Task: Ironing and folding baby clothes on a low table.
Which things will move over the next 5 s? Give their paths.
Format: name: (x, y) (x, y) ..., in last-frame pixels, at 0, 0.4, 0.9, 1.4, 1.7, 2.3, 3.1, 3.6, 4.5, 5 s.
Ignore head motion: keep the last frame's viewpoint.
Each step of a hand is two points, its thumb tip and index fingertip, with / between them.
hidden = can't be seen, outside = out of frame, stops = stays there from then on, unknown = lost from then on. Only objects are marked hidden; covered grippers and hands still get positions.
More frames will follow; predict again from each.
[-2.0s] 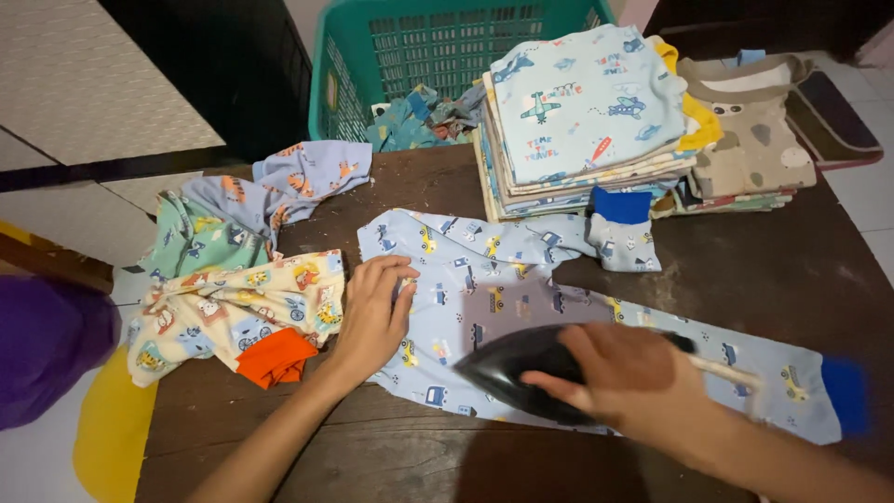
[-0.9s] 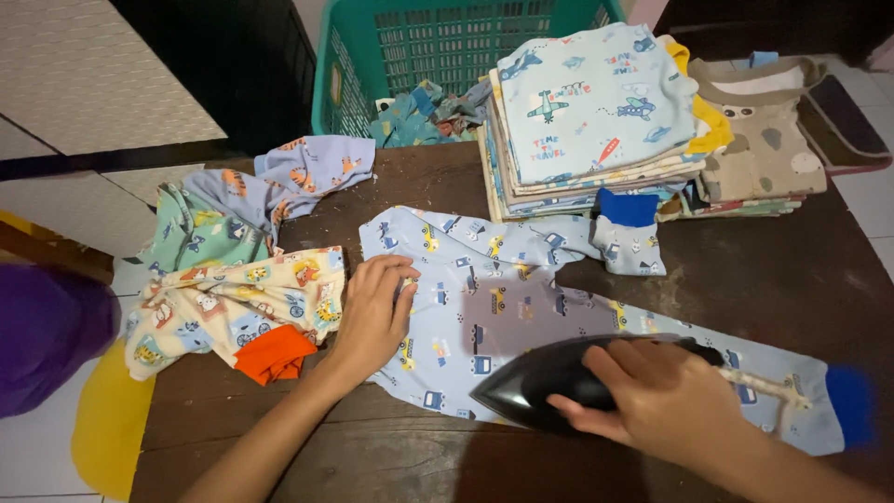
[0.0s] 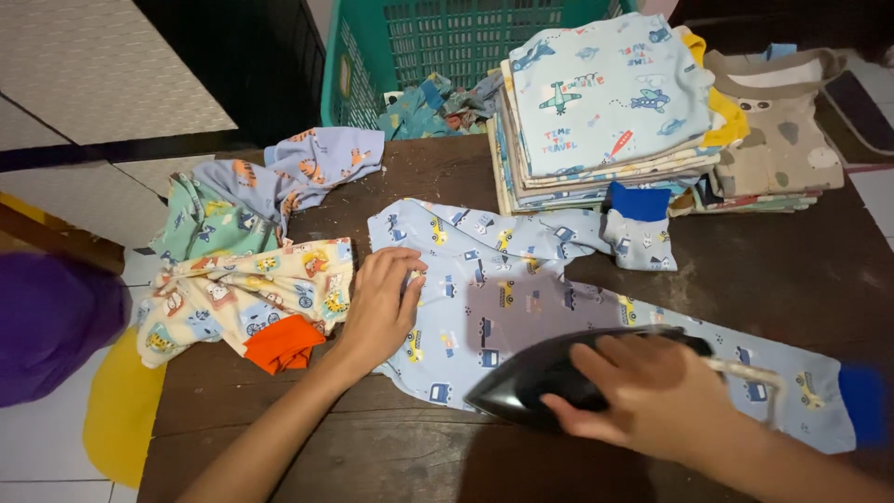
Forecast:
black clothes iron: (580, 379) (584, 379) (505, 364) (626, 389) (606, 367) (553, 348) (580, 340) (538, 333) (548, 333) (561, 340)
right hand: (553, 407)/(585, 366) (556, 409)/(594, 370) (463, 387)/(512, 352) (586, 410)/(628, 368) (569, 371)/(614, 340) (511, 353)/(546, 313) (541, 329)/(591, 307) (488, 322)/(543, 301) (504, 322)/(553, 298) (516, 333)/(564, 305)

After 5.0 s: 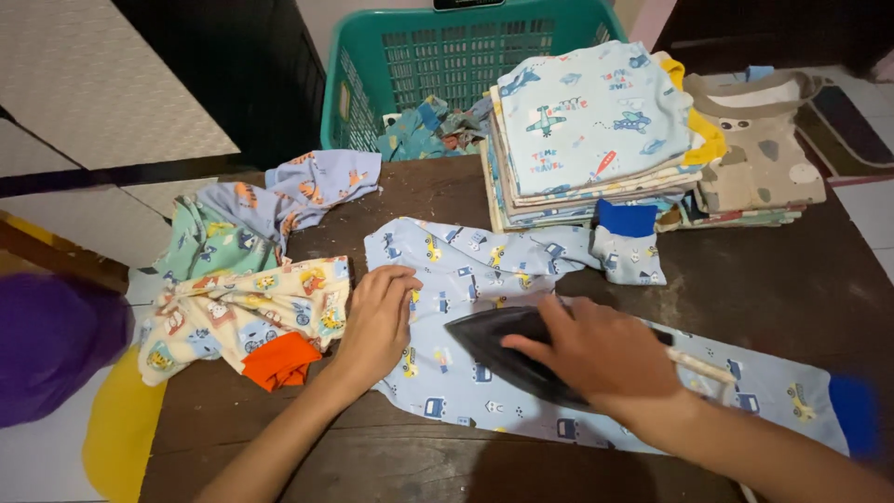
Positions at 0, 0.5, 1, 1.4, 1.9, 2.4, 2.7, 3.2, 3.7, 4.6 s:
black clothes iron: (553, 354) (650, 385) (743, 403) (756, 430) (680, 404) (708, 423) (756, 424) (703, 362) (758, 397) (731, 382)
left hand: (410, 299)/(415, 285) (463, 332)/(477, 302) (539, 379)/(548, 328) (540, 376)/(551, 328) (540, 375)/(549, 327) (541, 374)/(550, 325) (541, 374)/(552, 325) (539, 370)/(543, 314) (538, 374)/(542, 317) (520, 361)/(523, 309)
right hand: (509, 347)/(555, 318) (608, 378)/(659, 346) (705, 392)/(778, 379) (734, 453)/(782, 422) (649, 423)/(705, 397) (669, 459)/(716, 423) (718, 446)/(771, 411) (670, 334)/(741, 347) (729, 390)/(802, 384) (705, 353)/(782, 367)

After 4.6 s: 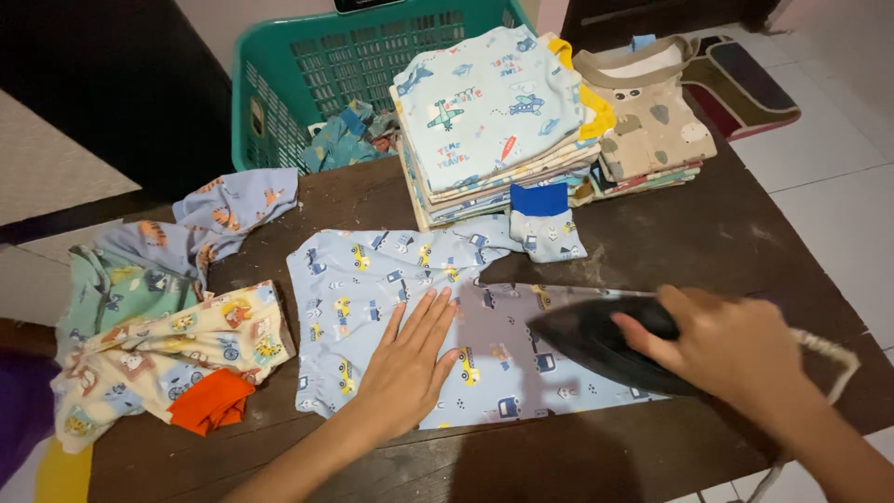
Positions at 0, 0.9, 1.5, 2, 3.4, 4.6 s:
black clothes iron: (645, 341) (514, 334) (607, 349) (484, 339) (428, 343) (534, 377)
left hand: (455, 355)/(452, 302) (416, 355)/(405, 302) (404, 356)/(392, 306) (347, 351)/(337, 307) (317, 356)/(325, 318) (319, 365)/(338, 333)
right hand: (620, 318)/(687, 320) (469, 325)/(525, 305) (582, 333)/(646, 334) (444, 331)/(492, 303) (381, 349)/(427, 314) (512, 409)/(541, 364)

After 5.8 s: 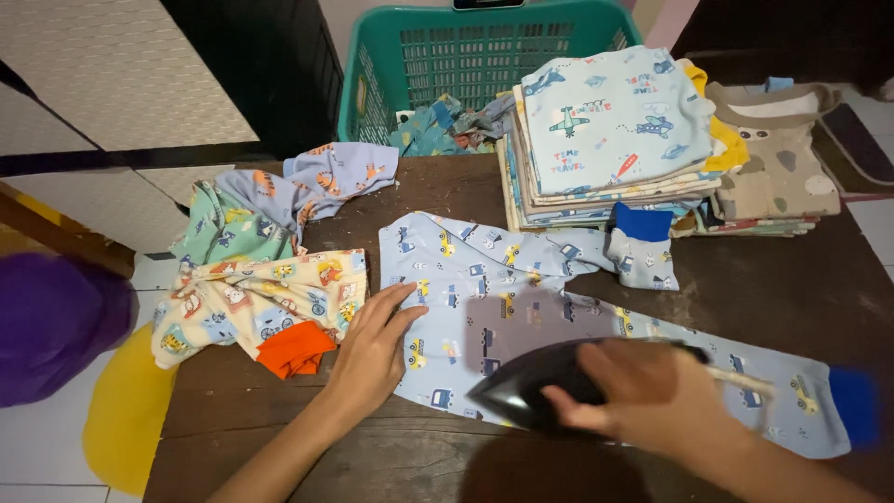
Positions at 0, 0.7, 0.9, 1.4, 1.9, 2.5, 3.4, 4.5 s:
black clothes iron: (584, 384) (578, 354) (521, 347) (546, 343) (633, 361) (499, 348) (518, 374) (527, 354)
right hand: (552, 399)/(596, 372) (542, 344)/(590, 325) (477, 341)/(528, 319) (502, 337)/(557, 314) (608, 337)/(669, 340) (450, 343)/(510, 323) (472, 388)/(522, 352) (480, 352)/(533, 330)

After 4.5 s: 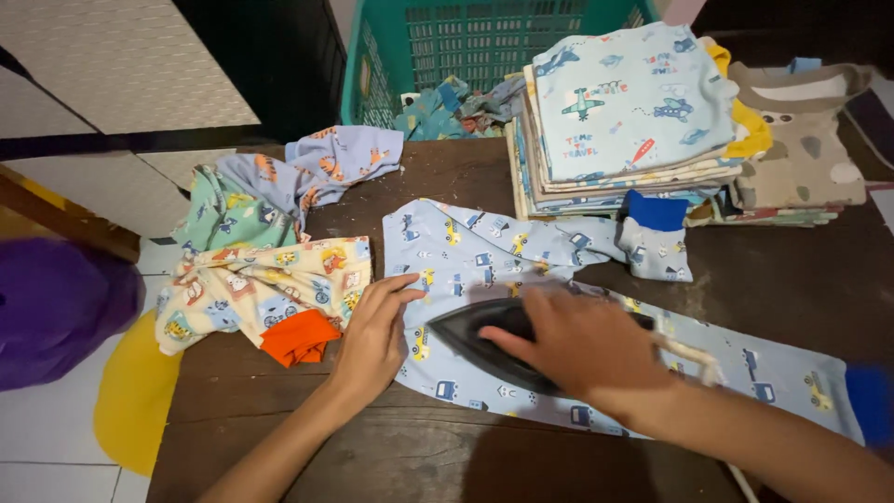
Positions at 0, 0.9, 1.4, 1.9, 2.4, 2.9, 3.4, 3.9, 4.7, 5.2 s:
black clothes iron: (536, 342) (671, 374) (670, 353) (758, 383) (772, 412) (879, 337) (852, 290) (844, 290) (876, 292) (876, 292)
light blue vehicle-print baby pants with blue cuffs: (562, 277) (562, 277) (562, 277) (562, 277) (562, 277) (562, 277) (562, 277) (562, 277) (573, 311) (585, 316)
left hand: (397, 317)/(418, 294) (412, 310)/(423, 293) (505, 315)/(535, 276) (523, 341)/(556, 309) (524, 342)/(556, 309) (526, 340)/(556, 308) (524, 339)/(552, 310) (528, 341)/(552, 310) (448, 225)/(462, 201) (433, 224)/(440, 209)
right hand: (488, 339)/(543, 318) (631, 348)/(697, 349) (627, 332)/(686, 327) (711, 368)/(779, 361) (728, 435)/(776, 398) (856, 341)/outside (833, 253)/outside (817, 260)/(891, 256) (775, 157)/(783, 138) outside

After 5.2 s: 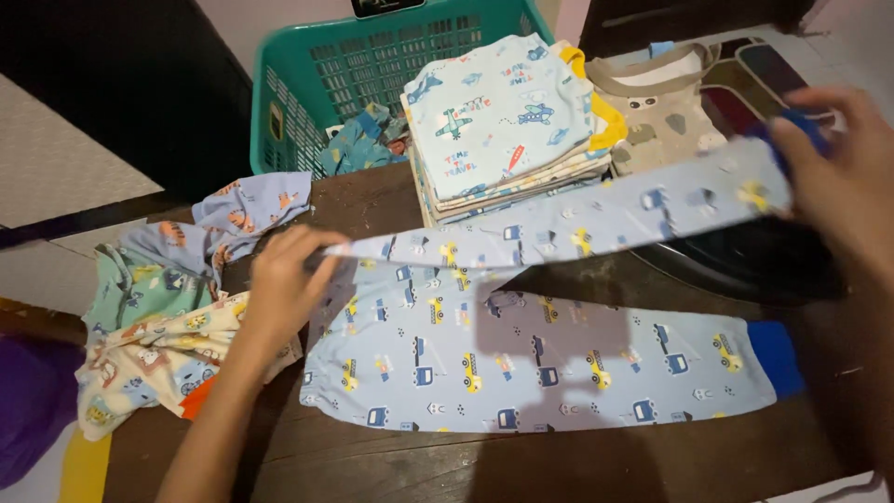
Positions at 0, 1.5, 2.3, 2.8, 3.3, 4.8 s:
black clothes iron: (740, 258) (740, 258) (740, 258) (740, 258) (740, 258) (609, 336)
light blue vehicle-print baby pants with blue cuffs: (489, 321) (530, 355) (542, 361) (544, 341) (514, 342) (514, 342)
left hand: (335, 258)/(338, 243) (474, 289)/(477, 285) (537, 321)/(527, 291) (504, 354)/(506, 274) (480, 377)/(470, 282) (364, 291)/(341, 288)
right hand: (776, 129)/(799, 98) (606, 345)/(602, 302) (594, 382)/(574, 317) (597, 366)/(591, 297) (641, 390)/(652, 301) (567, 331)/(640, 320)

